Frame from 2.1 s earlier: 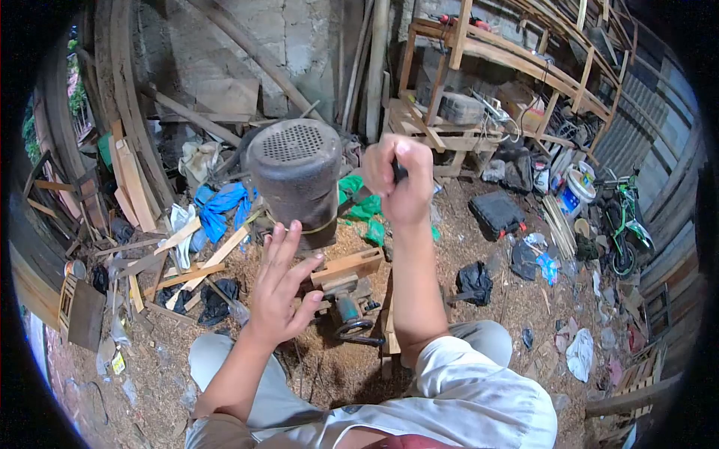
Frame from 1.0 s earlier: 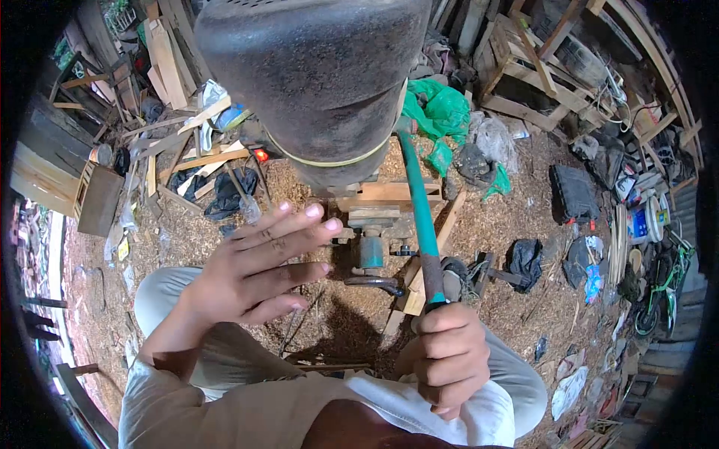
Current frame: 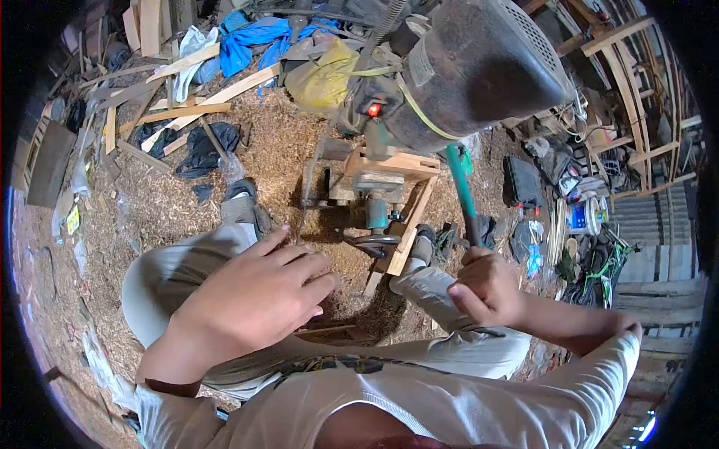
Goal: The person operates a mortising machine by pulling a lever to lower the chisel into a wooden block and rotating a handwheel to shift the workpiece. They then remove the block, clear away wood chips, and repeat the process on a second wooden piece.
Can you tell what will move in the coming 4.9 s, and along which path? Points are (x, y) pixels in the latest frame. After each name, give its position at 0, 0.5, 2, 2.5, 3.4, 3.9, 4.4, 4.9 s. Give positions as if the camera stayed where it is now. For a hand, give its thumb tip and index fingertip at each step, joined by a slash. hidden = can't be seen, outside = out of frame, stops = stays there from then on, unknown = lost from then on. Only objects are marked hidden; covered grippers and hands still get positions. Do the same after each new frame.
green machine lever with black grip: (465, 202) (477, 218) (501, 91) hidden hidden hidden hidden hidden
long pale wooden piece: (411, 224) (411, 224) (411, 224) (411, 224) (411, 224) (411, 224) (411, 224) (427, 222)
left hand: (319, 316)/(328, 285) (349, 334)/(361, 301) (386, 317)/(385, 278) (376, 329)/(370, 297) (373, 328)/(366, 295) (374, 327)/(367, 294) (377, 329)/(376, 295) (380, 321)/(378, 287)
right hand: (444, 295)/(468, 302) (454, 297)/(464, 305) (518, 130)/(494, 101) (371, 247)/(379, 244) (357, 243)/(372, 242) (357, 242)/(372, 243) (376, 257)/(379, 242) (396, 255)/(409, 240)

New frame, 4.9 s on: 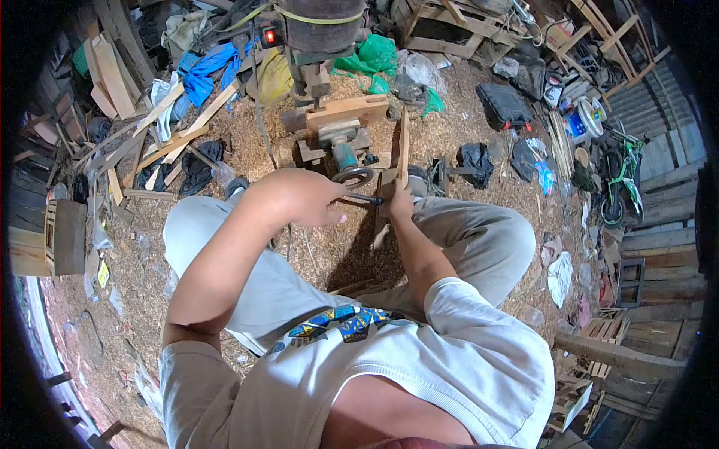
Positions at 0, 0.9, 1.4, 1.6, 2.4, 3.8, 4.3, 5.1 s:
green machine lever with black grip: hidden hidden hidden hidden hidden outside outside (438, 28)
long pale wooden piece: (402, 155) (422, 136) (416, 122) (419, 123) (413, 122) stops
short thin wooden slat: (380, 228) (380, 228) (380, 228) (380, 228) (396, 189) (398, 153) stops
left hand: (339, 220)/(336, 196) (344, 212)/(340, 192) (343, 206)/(340, 184) (345, 207)/(340, 185) (338, 214)/(338, 190) (331, 67)/(328, 32) (303, 46)/(317, 33) (317, 84)/(322, 94)
right hand: (388, 198)/(396, 180) (404, 180)/(414, 160) (409, 158)/(405, 146) (410, 170)/(408, 153) (390, 213)/(401, 208) outside unknown

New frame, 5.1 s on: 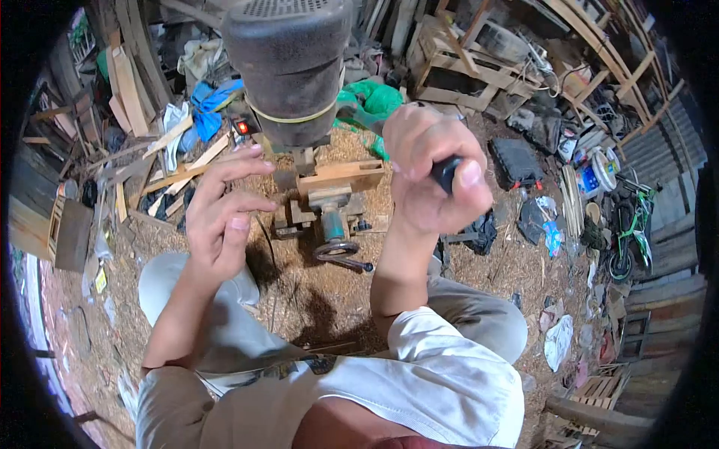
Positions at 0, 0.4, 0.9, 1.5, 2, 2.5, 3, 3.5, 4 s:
green machine lever with black grip: (393, 132) (387, 143) (378, 170) (346, 169) (329, 174) (351, 195) (347, 194) (373, 22) (369, 60)
left hand: (244, 214)/(266, 207) (270, 199)/(277, 202) (287, 192)/(286, 207) (263, 267)/(261, 254) (234, 301)/(233, 289) (228, 299)/(227, 283) (276, 306)/(286, 283) (316, 292)/(325, 266) (316, 300)/(313, 277)
right hand: (477, 166)/(420, 170) (453, 242)/(401, 227) (429, 282)/(394, 267) (401, 218)/(394, 265) (323, 228)/(350, 265) (330, 266)/(358, 281) (361, 182)/(367, 257) (370, 83)/(376, 32) (375, 106)/(375, 88)

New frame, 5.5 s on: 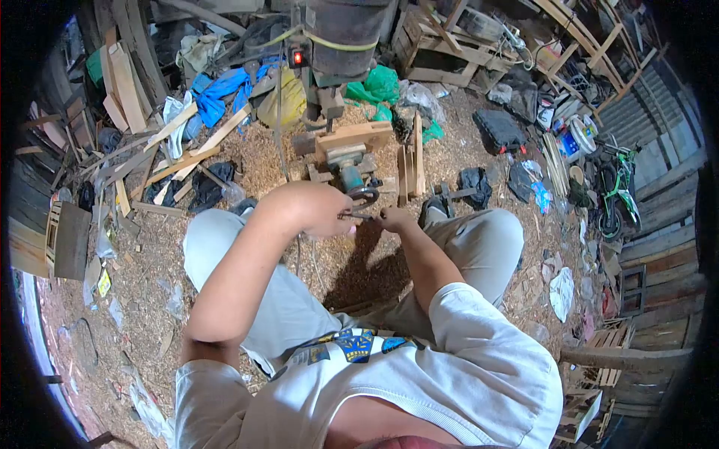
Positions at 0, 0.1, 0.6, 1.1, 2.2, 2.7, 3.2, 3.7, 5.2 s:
green machine lever with black grip: hidden hidden outside outside (447, 71) (437, 81) (423, 90) (414, 101) (385, 129)
left hand: (351, 231)/(336, 219) (350, 226)/(340, 210) (363, 110)/(364, 81) (359, 80)/(360, 63) (346, 102)/(345, 107) (358, 117)/(354, 121) (349, 121)/(339, 128) (347, 129)/(336, 138) (255, 205)/(267, 198)
right hand: (373, 216)/(384, 218) (380, 196)/(388, 198) outside outside (477, 97)/(459, 104) (472, 129)/(454, 130) (471, 141)/(447, 145) (457, 158)/(445, 161) (378, 185)/(383, 184)

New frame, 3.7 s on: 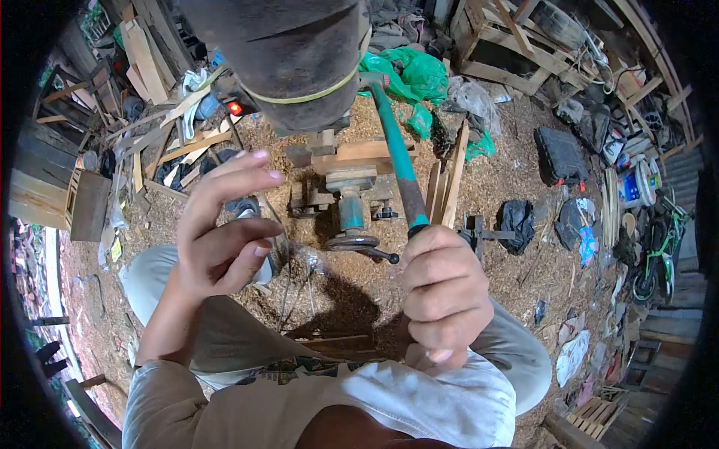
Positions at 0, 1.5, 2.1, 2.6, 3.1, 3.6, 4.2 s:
green machine lever with black grip: (406, 180) (344, 183) (378, 198) (456, 46) (399, 14) (407, 3) (408, 15)
left hand: (259, 235)/(260, 231) (185, 284)/(199, 274) (236, 310)/(254, 292) (287, 315)/(304, 285) (304, 315)/(318, 280) (282, 318)/(293, 287) (281, 316)/(290, 285)
right hand: (430, 355)/(423, 322) (340, 282)/(348, 280) (317, 304)/(354, 300) (679, 224)/outside (393, 27)/outside (401, 18)/outside (399, 52)/(398, 19)

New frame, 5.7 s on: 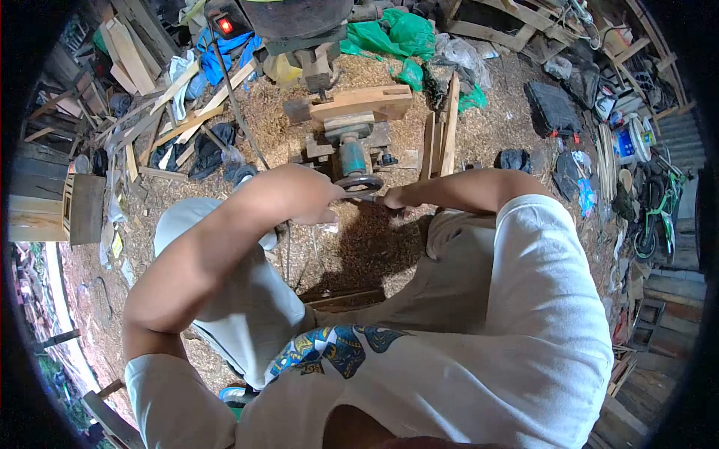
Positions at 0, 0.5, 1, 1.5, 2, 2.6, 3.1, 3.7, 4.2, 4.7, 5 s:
green machine lever with black grip: hidden hidden hidden hidden outside outside outside (424, 55) (422, 82) (405, 83) (387, 83)
left hand: (331, 219)/(331, 200) (321, 224)/(325, 201) (324, 224)/(318, 205) (316, 224)/(321, 201) (337, 175)/(355, 144) (343, 201)/(346, 182) (338, 197)/(344, 170) (294, 163)/(311, 127) (281, 160)/(307, 130) (274, 216)/(299, 190) (280, 201)/(307, 163)
right hand: (374, 198)/(391, 214) (376, 203)/(387, 213) (374, 202)/(389, 217) (388, 204)/(404, 208) (431, 38)/(430, 31) unknown

